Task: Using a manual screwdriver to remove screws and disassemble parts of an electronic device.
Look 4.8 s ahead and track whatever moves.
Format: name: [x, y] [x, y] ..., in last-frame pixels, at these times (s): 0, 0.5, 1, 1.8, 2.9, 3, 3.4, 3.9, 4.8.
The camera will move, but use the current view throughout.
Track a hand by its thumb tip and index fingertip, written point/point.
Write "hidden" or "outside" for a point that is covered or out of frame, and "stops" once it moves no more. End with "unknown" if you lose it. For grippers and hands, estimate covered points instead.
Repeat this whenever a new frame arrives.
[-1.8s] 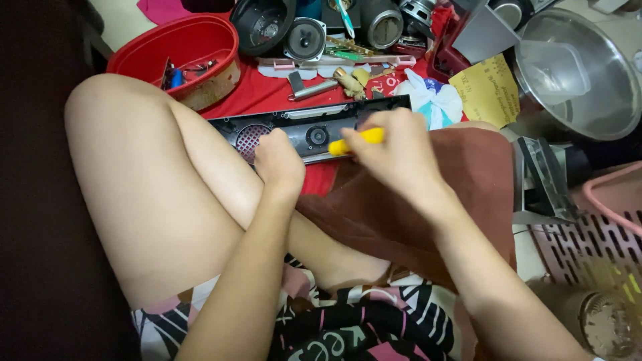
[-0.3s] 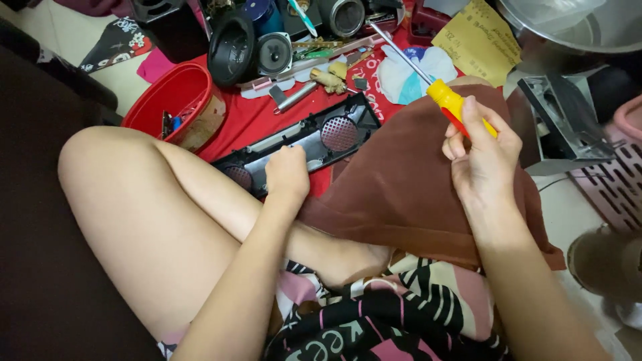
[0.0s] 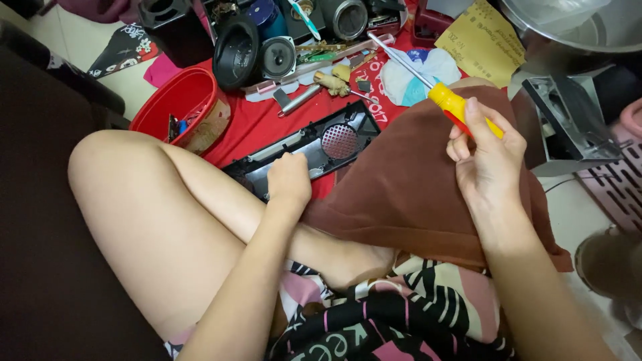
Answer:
yellow and red screwdriver: [441, 95] [426, 107] [428, 117] [407, 122] [274, 145] [273, 146] [273, 134] [279, 129] [273, 137]
long black speaker panel with round grilles: [296, 158] [295, 163] [294, 165] [290, 168] [284, 179] stops
left hand: [295, 168]/[299, 169] [296, 173]/[296, 174] [294, 173]/[294, 173] [291, 155]/[277, 147] [302, 148]/[289, 148] stops
right hand: [472, 98]/[467, 101] [464, 108]/[459, 105] [479, 105]/[461, 110] [445, 105]/[442, 114] [273, 132]/[286, 130] [272, 133]/[285, 131] [268, 122]/[283, 117] [274, 120]/[288, 112] [271, 123]/[283, 117]

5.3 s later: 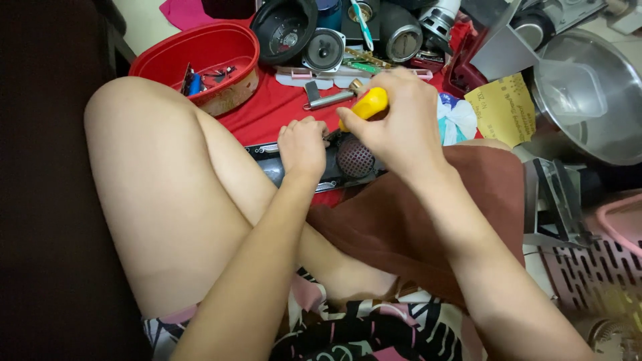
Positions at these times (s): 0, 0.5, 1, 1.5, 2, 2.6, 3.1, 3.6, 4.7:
yellow and red screwdriver: [353, 116] [333, 116] [340, 118] [347, 119] [342, 124] [348, 116] [346, 121] [353, 120] hidden
right hand: [341, 113]/[363, 100] [342, 146]/[317, 111] [329, 127]/[347, 112] [340, 119]/[368, 106] [345, 131]/[359, 109] [344, 117]/[381, 81] [347, 128]/[363, 105] [343, 132]/[362, 108] [337, 127]/[351, 99]

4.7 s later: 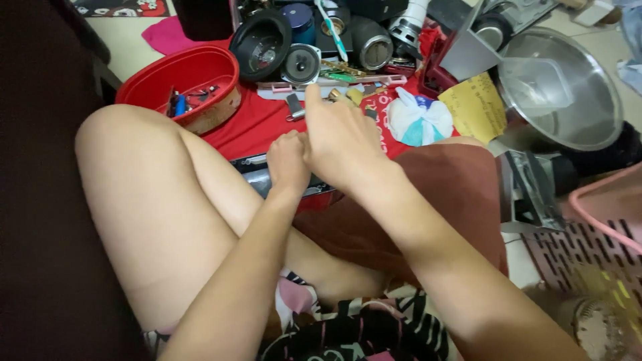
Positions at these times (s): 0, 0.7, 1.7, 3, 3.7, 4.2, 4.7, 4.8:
yellow and red screwdriver: hidden [322, 107] [316, 125] [310, 126] [316, 125] [312, 118] [314, 122] [317, 110]
left hand: [308, 142]/[305, 150] [315, 149]/[309, 149] [323, 123]/[320, 134] [336, 121]/[329, 126] [322, 121]/[325, 122] [329, 114]/[330, 124] [337, 124]/[333, 126] [341, 128]/[330, 115]
right hand: [305, 135]/[317, 108] [313, 114]/[334, 91] [309, 127]/[335, 122] [312, 134]/[316, 121] [303, 122]/[330, 119] [304, 110]/[328, 116] [311, 125]/[325, 116] [306, 105]/[330, 103]

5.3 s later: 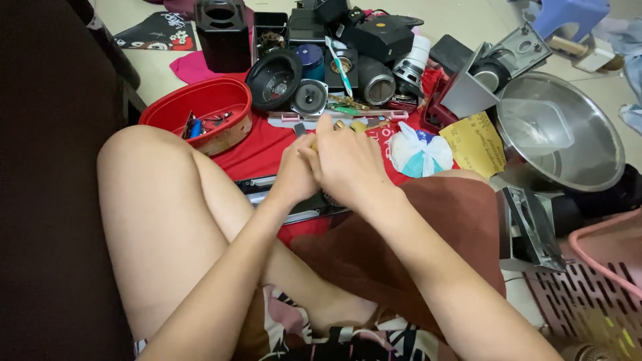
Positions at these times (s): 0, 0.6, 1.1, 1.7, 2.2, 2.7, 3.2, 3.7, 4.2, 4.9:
yellow and red screwdriver: [315, 146] [326, 169] [361, 177] [405, 187] [407, 182] [406, 180] [434, 183] [421, 178] [419, 180] [413, 180]
long black speaker panel with round grilles: [287, 199] [297, 198] [299, 203] [300, 196] [307, 196] [307, 193] [309, 188] [300, 181] [301, 175] [327, 171]
left hand: [318, 142]/[325, 140] [300, 231]/[302, 166] [306, 232]/[305, 175] [307, 230]/[307, 163] [308, 212]/[317, 174] [310, 216]/[317, 175] [302, 214]/[295, 164] [301, 203]/[294, 153] [299, 198]/[296, 149] [340, 199]/[328, 142]
right hand: [307, 148]/[327, 139] [329, 170]/[337, 153] [326, 173]/[344, 173] [429, 189]/[424, 194] [434, 186]/[426, 192] [430, 185]/[422, 190] [456, 191]/[449, 197] [445, 186]/[438, 190] [443, 188]/[435, 191] [436, 191]/[428, 190]

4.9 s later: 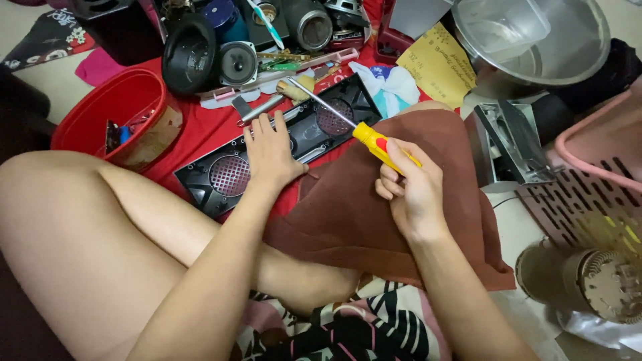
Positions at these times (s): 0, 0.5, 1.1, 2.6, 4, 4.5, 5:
yellow and red screwdriver: [363, 133] [361, 139] [359, 150] [288, 191] [279, 185] [268, 184] [253, 178]
long black speaker panel with round grilles: [285, 145] [286, 158] [286, 158] [298, 163] stops
left hand: [308, 172]/[277, 113] [264, 148]/[247, 118] [242, 169]/[236, 156] [266, 168]/[262, 153] [264, 166]/[260, 154] [261, 170]/[260, 159] [260, 165]/[259, 166]
right hand: [389, 139]/[383, 140] [387, 143]/[383, 145] [387, 150]/[389, 154] [298, 195]/[310, 185] [287, 186]/[298, 173] [271, 191]/[282, 178] [240, 184]/[249, 177]

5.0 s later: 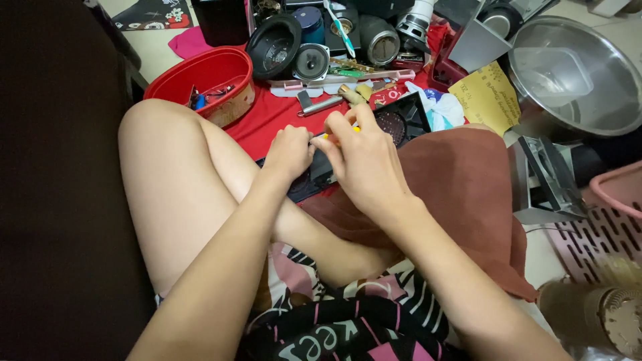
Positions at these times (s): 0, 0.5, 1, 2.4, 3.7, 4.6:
right hand: [321, 140]/[330, 135] [337, 148]/[343, 125] [339, 141]/[361, 126] [340, 137]/[359, 125] [332, 130]/[359, 126] [337, 136]/[367, 127]

